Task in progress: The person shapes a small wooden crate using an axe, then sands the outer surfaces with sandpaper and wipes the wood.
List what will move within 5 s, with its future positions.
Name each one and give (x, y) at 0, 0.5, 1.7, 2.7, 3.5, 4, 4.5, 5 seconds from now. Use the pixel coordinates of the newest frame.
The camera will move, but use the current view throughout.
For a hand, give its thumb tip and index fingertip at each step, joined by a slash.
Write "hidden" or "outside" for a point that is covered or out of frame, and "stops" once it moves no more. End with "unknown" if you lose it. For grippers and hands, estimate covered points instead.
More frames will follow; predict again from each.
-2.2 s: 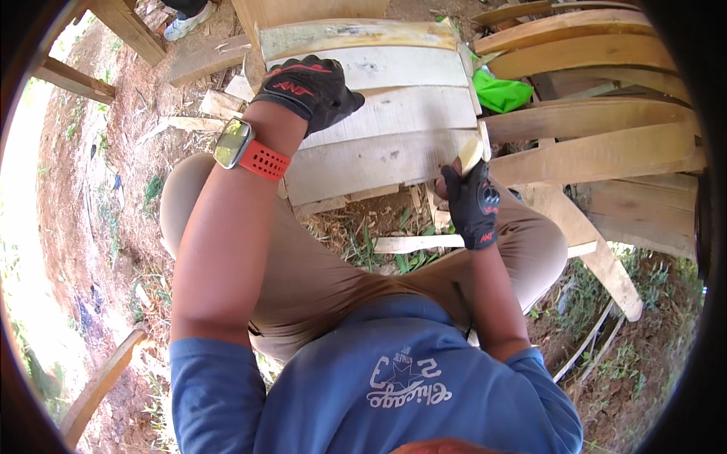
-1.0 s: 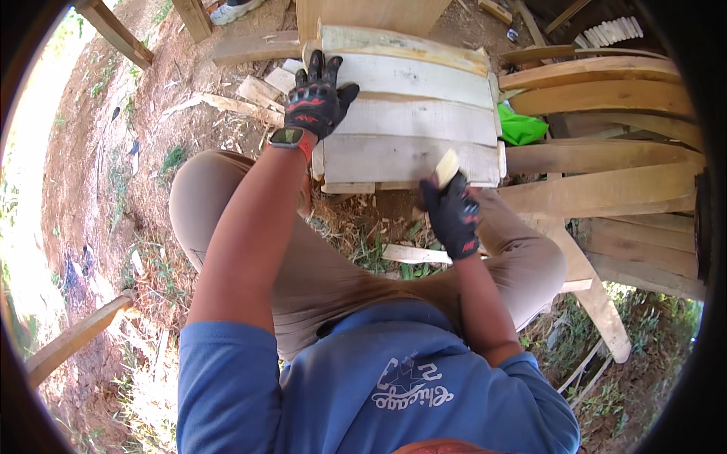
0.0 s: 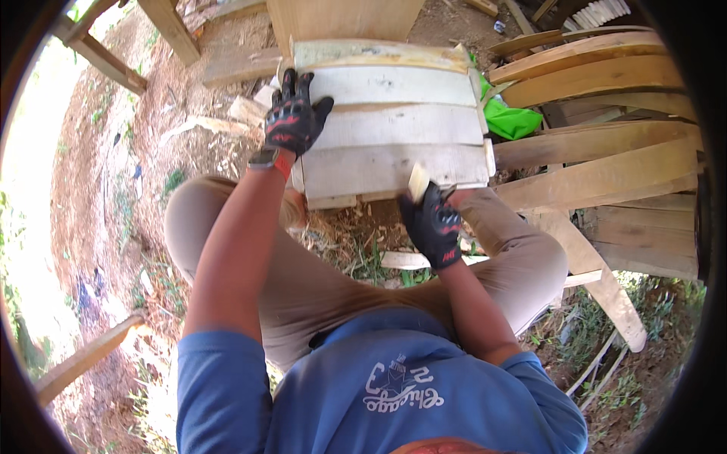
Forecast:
small slatted wooden crate: (389, 123) (390, 126) (360, 104) (380, 114) (391, 125) (406, 114) stops
wooden stick wrapped in sandpaper: (415, 200) (489, 195) (447, 100) (447, 187) (459, 196) (496, 177) (472, 162) (462, 174)
left hand: (329, 102)/(307, 75) (328, 100)/(305, 75) (256, 62)/(241, 79) (305, 87)/(281, 91) (326, 90)/(303, 86) (376, 90)/(348, 64) (441, 173)/(443, 152) (452, 197)/(429, 180)
right hand: (405, 195)/(425, 189) (490, 185)/(488, 186) (462, 90)/(448, 99) (442, 186)/(455, 167) (453, 193)/(466, 176) (500, 178)/(498, 168) (501, 174)/(500, 156) (500, 173)/(487, 171)

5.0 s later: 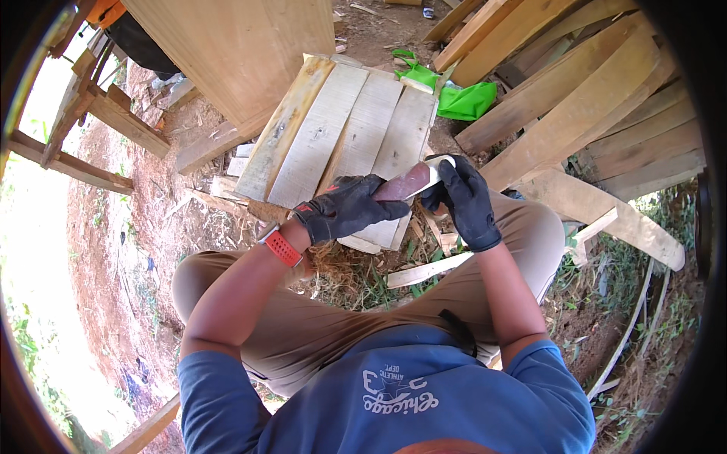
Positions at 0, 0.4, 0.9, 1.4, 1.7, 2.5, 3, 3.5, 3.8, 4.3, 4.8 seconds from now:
small slatted wooden crate: (338, 148) (338, 148) (338, 148) (338, 148) (342, 158) (349, 158) (350, 162) (349, 161) (348, 159) stops
wooden stick wrapped in sandpaper: (407, 184) (393, 199) (412, 214) (449, 207) (433, 206) (434, 212) (435, 211) (437, 210) (434, 208) stops
left hand: (403, 211)/(381, 202) (402, 220)/(377, 225) (424, 232)/(393, 243) (328, 195)/(329, 175) (278, 155)/(248, 153) (290, 165)/(258, 162) (292, 166)/(260, 168) (293, 165)/(261, 162) (290, 164)/(261, 163) (290, 168)/(263, 164) (287, 170)/(264, 160)
right hand: (443, 168)/(432, 170) (406, 207)/(395, 169) (409, 217)/(416, 189) (436, 219)/(440, 211) (427, 223)/(428, 218) (424, 215)/(427, 212) (425, 215)/(428, 208) stops

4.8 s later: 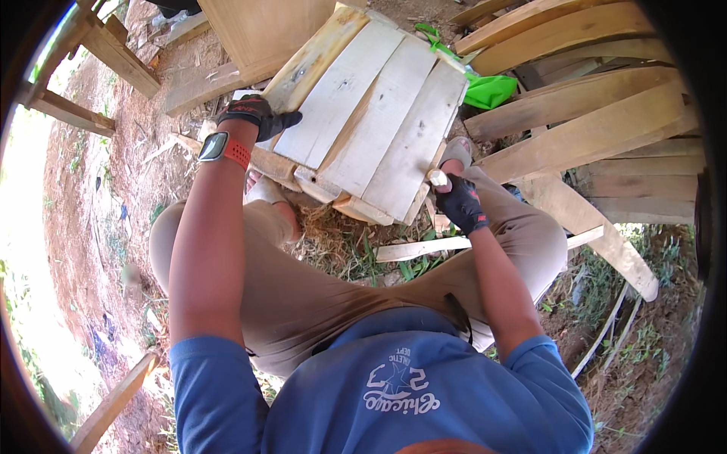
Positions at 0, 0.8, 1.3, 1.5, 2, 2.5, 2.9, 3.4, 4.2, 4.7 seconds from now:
small slatted wooden crate: (359, 118) (356, 113) (323, 108) (337, 115) (337, 109) (371, 104) (377, 107) (403, 111) (399, 102) (400, 104)
wooden stick wrapped in sandpaper: (443, 186) (448, 170) (387, 84) (470, 137) (422, 200) (483, 139) (487, 119) (483, 134) (487, 138) (488, 138)
left hand: (301, 118)/(273, 104) (291, 85)/(269, 97) (249, 114)/(233, 128) (260, 108)/(246, 122) (271, 101)/(250, 112) (318, 95)/(291, 123) (350, 140)/(332, 156) (424, 172)/(405, 129) (419, 194)/(424, 154) (417, 192)/(423, 155)
right hand: (436, 192)/(438, 185) (429, 165)/(419, 157) (364, 92)/(364, 109) (444, 129)/(438, 131) (390, 163)/(381, 163) (467, 129)/(457, 126) (476, 123)/(478, 125) (476, 138)/(477, 132) (483, 141)/(485, 133) (484, 140)/(487, 135)

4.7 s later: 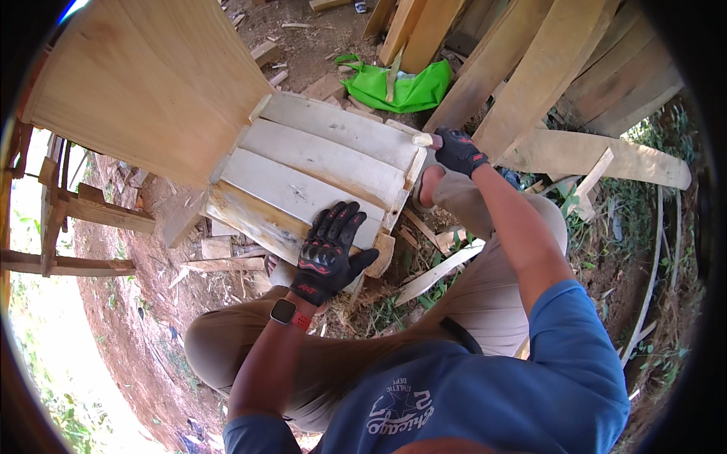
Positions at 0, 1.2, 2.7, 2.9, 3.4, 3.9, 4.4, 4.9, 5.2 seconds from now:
small slatted wooden crate: (318, 179) (314, 179) (310, 181) (313, 182) (309, 189) (307, 189) (304, 191) (308, 188) (309, 186)
wooden stick wrapped in sandpaper: (437, 142) (429, 140) (437, 142) (436, 150) (435, 157) (440, 151) (434, 181) (419, 183) (422, 182)
right hand: (435, 147)/(436, 138) (431, 148)/(432, 142) (436, 149)/(435, 138) (431, 158)/(434, 149) (428, 168)/(432, 157) (436, 161)/(441, 157) (424, 191)/(430, 179) (411, 191)/(419, 180) (413, 189)/(423, 183)

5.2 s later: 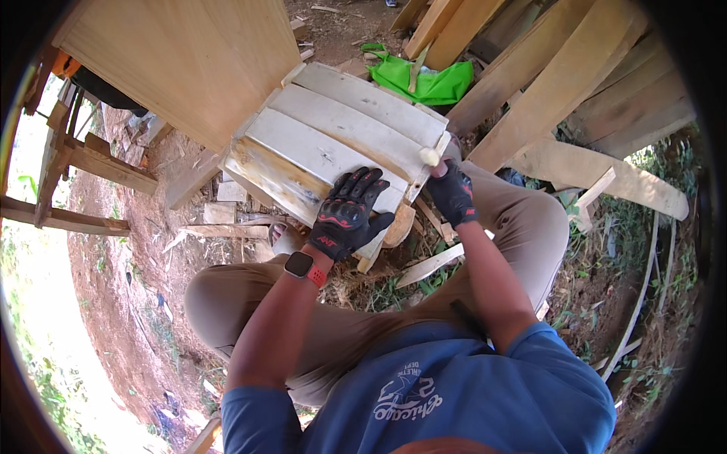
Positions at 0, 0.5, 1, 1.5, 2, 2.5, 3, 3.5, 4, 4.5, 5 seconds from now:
wooden stick wrapped in sandpaper: (440, 168) (431, 170) (444, 176) (442, 168) (446, 183) (429, 205) (430, 203) (430, 205) (424, 204) (459, 184) (427, 199)
left hand: (388, 216)/(383, 183) (385, 214)/(382, 184) (387, 217)/(382, 186) (388, 218)/(384, 185) (385, 214)/(380, 183) (373, 202)/(367, 172) (366, 195)/(353, 164) stops
right hand: (432, 173)/(441, 170) (427, 174)/(435, 168) (438, 183)/(445, 175) (436, 177)/(443, 169) (444, 193)/(447, 192) (420, 213)/(420, 200) (423, 210)/(423, 201) (423, 210)/(426, 201) (414, 209)/(422, 202) (449, 190)/(456, 185) (423, 206)/(433, 198)

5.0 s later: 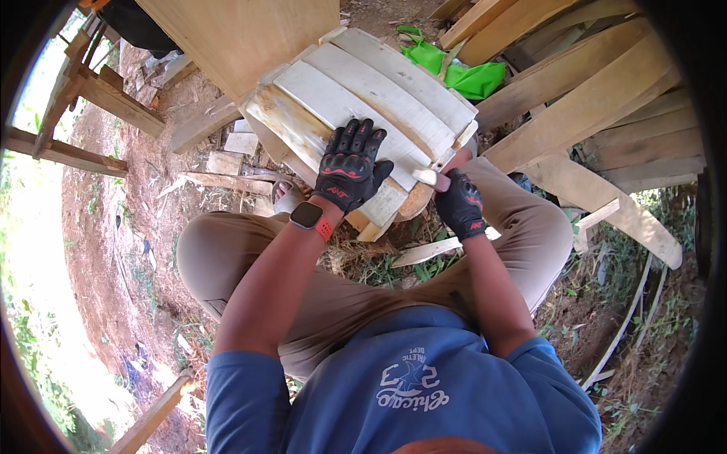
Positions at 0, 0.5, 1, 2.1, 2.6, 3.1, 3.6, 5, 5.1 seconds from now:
wooden stick wrapped in sandpaper: (442, 183) (440, 210) (403, 228) (403, 210) (401, 216) (399, 220) (399, 233) (373, 245) (368, 249)
right hand: (437, 189)/(448, 183) (426, 217)/(432, 218) (387, 246)/(384, 254) (380, 240)/(389, 247) (382, 238)/(386, 250) (382, 242)/(387, 251) (382, 257)/(388, 260) (386, 248)/(393, 240) (385, 244)/(392, 237)

